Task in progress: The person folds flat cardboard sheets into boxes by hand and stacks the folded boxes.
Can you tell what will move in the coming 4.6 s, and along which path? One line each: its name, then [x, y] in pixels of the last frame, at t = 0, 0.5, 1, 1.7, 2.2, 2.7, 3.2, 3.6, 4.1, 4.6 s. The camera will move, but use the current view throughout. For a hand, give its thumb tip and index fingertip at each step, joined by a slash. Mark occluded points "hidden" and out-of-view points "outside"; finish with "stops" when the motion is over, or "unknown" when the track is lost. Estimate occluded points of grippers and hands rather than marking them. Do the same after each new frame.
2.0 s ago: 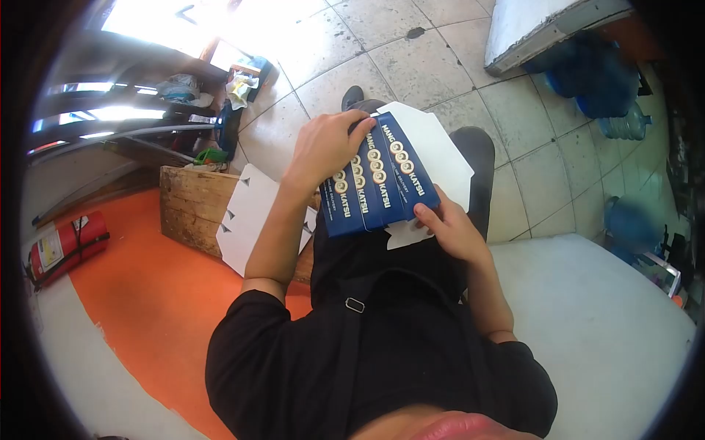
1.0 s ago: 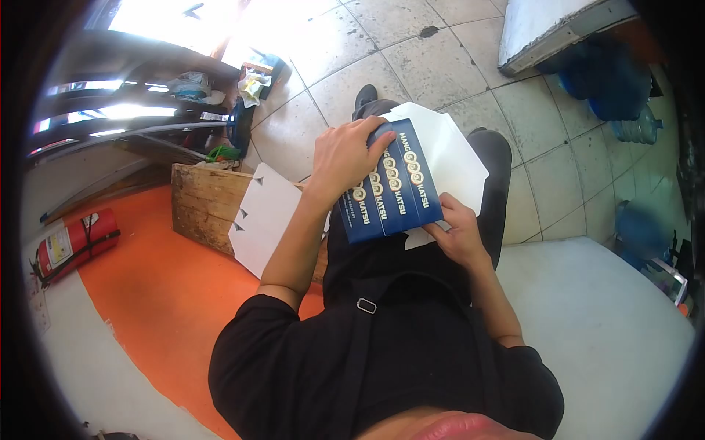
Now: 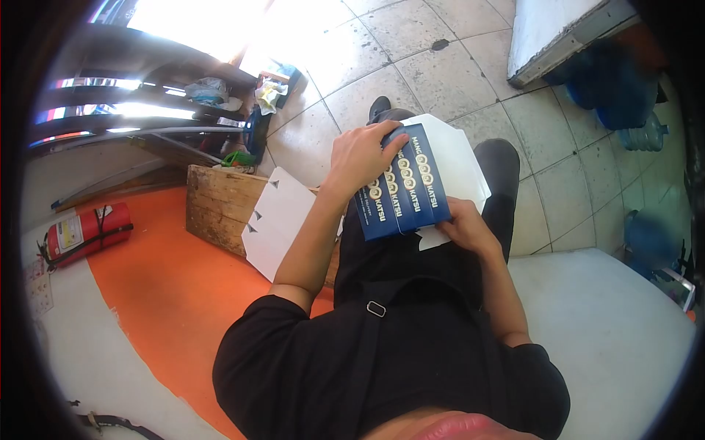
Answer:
stack of folded blue cardboard boxes: [405, 184] [404, 183] [404, 181] [408, 174] [408, 172] [405, 173] [410, 163] stops
blue and white cardboard box sheet: [280, 220] [280, 220] [280, 220] [288, 225] [278, 231] [278, 234] [220, 147] [454, 119] [402, 84] [490, 91]
left hand: [406, 138]/[397, 127] [404, 140]/[395, 128] [337, 140]/[315, 126] [302, 202]/[283, 190] [277, 210]/[270, 201] [282, 206]/[274, 201] [220, 158]/[207, 143] [436, 192]/[460, 188] [433, 141]/[429, 115] [562, 159]/[558, 124]
right hand: [433, 222]/[427, 212] [435, 223]/[425, 211] [436, 234]/[429, 221] [441, 244]/[443, 212] [432, 239]/[431, 206] [450, 231]/[449, 199] [497, 148]/[488, 129] [484, 237]/[495, 166] [475, 177]/[478, 152] [589, 210]/[603, 191]

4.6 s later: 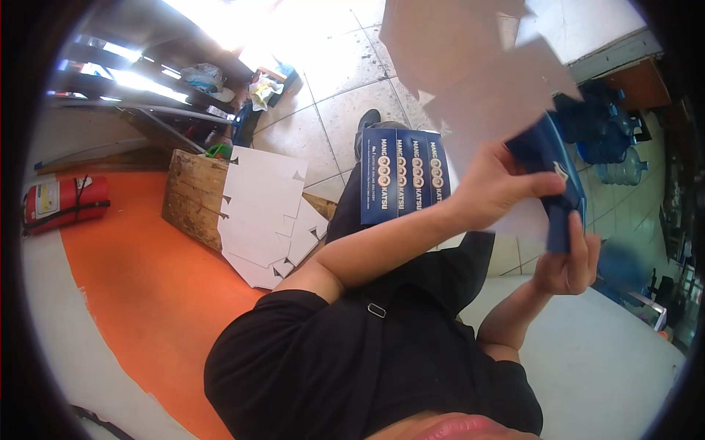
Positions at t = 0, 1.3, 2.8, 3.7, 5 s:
blue and white cardboard box sheet: [507, 121] [547, 226] [574, 217] [539, 182] [543, 210]
left hand: [555, 184]/[554, 155] [530, 275]/[540, 261] [554, 252]/[558, 233] [561, 237]/[566, 226] [529, 258]/[547, 255]
right hand: [571, 231]/[586, 214] [574, 265]/[575, 260] [610, 258]/[615, 235] [549, 244]/[571, 228] [562, 262]/[587, 240]

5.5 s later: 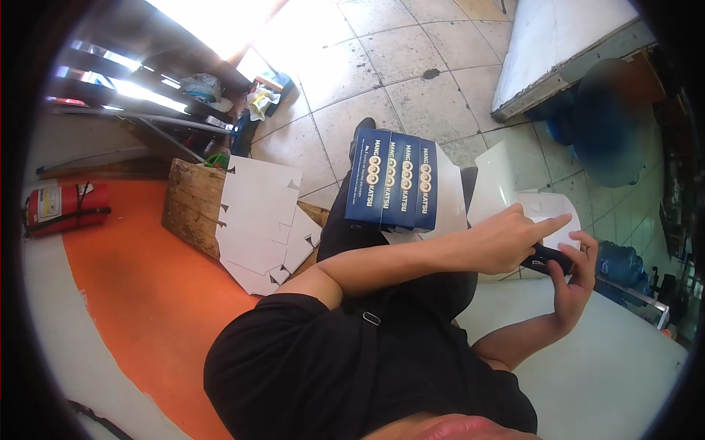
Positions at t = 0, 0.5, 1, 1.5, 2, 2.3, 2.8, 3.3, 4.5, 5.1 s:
stack of folded blue cardboard boxes: [399, 183] [399, 183] [399, 183] [399, 183] [399, 183] [404, 182] [397, 196] [406, 199] [401, 196] [410, 210]
blue and white cardboard box sheet: [529, 209] [549, 205] [537, 187] [517, 176] [494, 199] [467, 203] [448, 196] [445, 197] [437, 197] [448, 210]
left hand: [530, 253]/[562, 220] [515, 234]/[537, 237] [499, 168]/[505, 155] [490, 185]/[500, 145] [464, 93]/[459, 83] [431, 136]/[419, 135] [427, 148]/[419, 144] [432, 155]/[423, 145] [429, 151]/[428, 144] [441, 159]/[443, 148]
right hand: [548, 263]/[561, 247] [579, 258]/[583, 231] [561, 252]/[563, 212] [506, 228]/[537, 200] [529, 229]/[518, 218] [475, 229]/[466, 235] [441, 228]/[438, 225] [433, 233]/[439, 227] [417, 240]/[418, 230] [431, 265]/[424, 252]

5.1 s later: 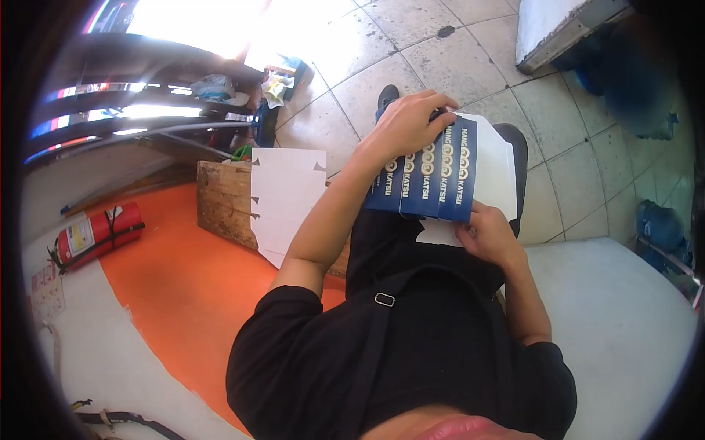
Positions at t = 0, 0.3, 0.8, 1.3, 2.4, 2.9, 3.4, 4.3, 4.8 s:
blue and white cardboard box sheet: [284, 200] [284, 200] [284, 200] [277, 213] [257, 101] [313, 12] [489, 84] [596, 127] [492, 28]
left hand: [451, 117]/[453, 105] [457, 125]/[456, 116] [323, 106]/[297, 97] [265, 162]/[257, 155] [423, 70]/[410, 42] [470, 87]/[469, 69] [489, 161]/[503, 139] [390, 166]/[450, 117] [501, 110]/[493, 63]
right hand: [456, 230]/[448, 217] [451, 219]/[443, 209] [458, 239]/[457, 211] [511, 205]/[507, 182] [526, 108]/[523, 78] [482, 115]/[513, 62] [523, 158]/[549, 151] [634, 182]/[636, 120] [573, 132]/[594, 99]

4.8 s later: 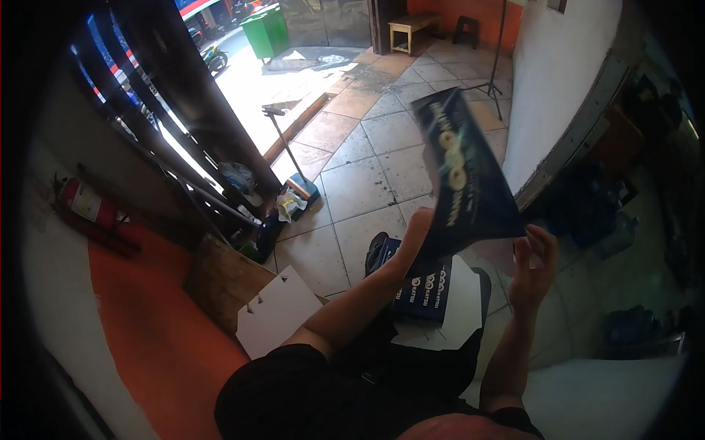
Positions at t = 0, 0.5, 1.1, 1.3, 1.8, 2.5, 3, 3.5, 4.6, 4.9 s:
blue and white cardboard box sheet: [465, 187] [468, 212] [498, 204] [505, 225] [478, 227] [468, 230] [460, 238] [485, 259] [469, 212] [470, 231]
left hand: [467, 239]/[466, 210] [488, 254]/[487, 234] [478, 262]/[489, 253] [467, 277]/[488, 283] [469, 274]/[500, 228] [471, 276]/[499, 236] [470, 284]/[496, 249] [456, 282]/[466, 273] [394, 213]/[401, 216] [402, 227]/[409, 226]
right hand: [514, 246]/[529, 222] [489, 269]/[512, 245] [506, 294]/[526, 276] [552, 310]/[590, 261] [508, 271]/[519, 261] [487, 281]/[494, 273] [483, 293]/[484, 275] [560, 284]/[528, 247] [545, 272]/[553, 255] [535, 269]/[531, 240]

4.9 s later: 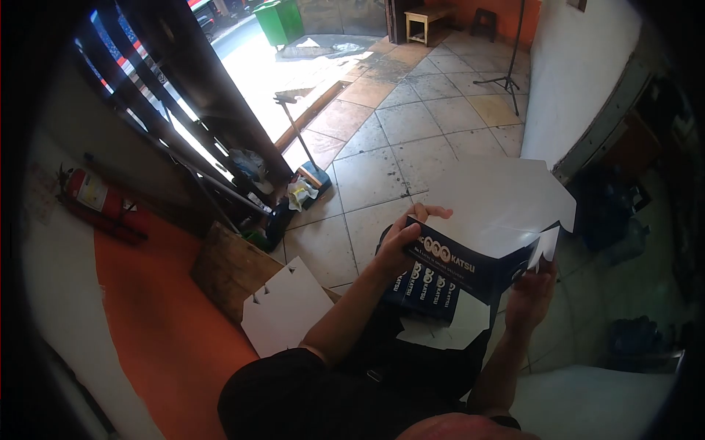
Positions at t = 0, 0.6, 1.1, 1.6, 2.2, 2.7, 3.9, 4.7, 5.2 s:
stack of folded blue cardboard boxes: [427, 291] [427, 291] [427, 291] [427, 291] [427, 291] [452, 273] [441, 279] [440, 284] [426, 291]
blue and white cardboard box sheet: [451, 297] [451, 297] [451, 297] [451, 297] [451, 297] [480, 269] [469, 278] [450, 285] [437, 295]
blue and white cardboard box sheet: [485, 233] [489, 244] [483, 237] [497, 240] [494, 250] [495, 272] [471, 290] [463, 290] [456, 293]
left hand: [414, 225]/[421, 224] [419, 236]/[418, 228] [441, 252]/[433, 219] [459, 264]/[441, 190] [475, 227]/[472, 205] [478, 214]/[475, 211] [456, 264]/[454, 245] [456, 265]/[452, 246] unknown
right hand: [548, 277]/[546, 246] [521, 267]/[533, 250] [498, 312]/[517, 251] [510, 302]/[529, 259] [511, 295]/[507, 284] [513, 302]/[501, 303] [460, 320]/[461, 314] [452, 323]/[455, 311] [451, 323]/[449, 317]

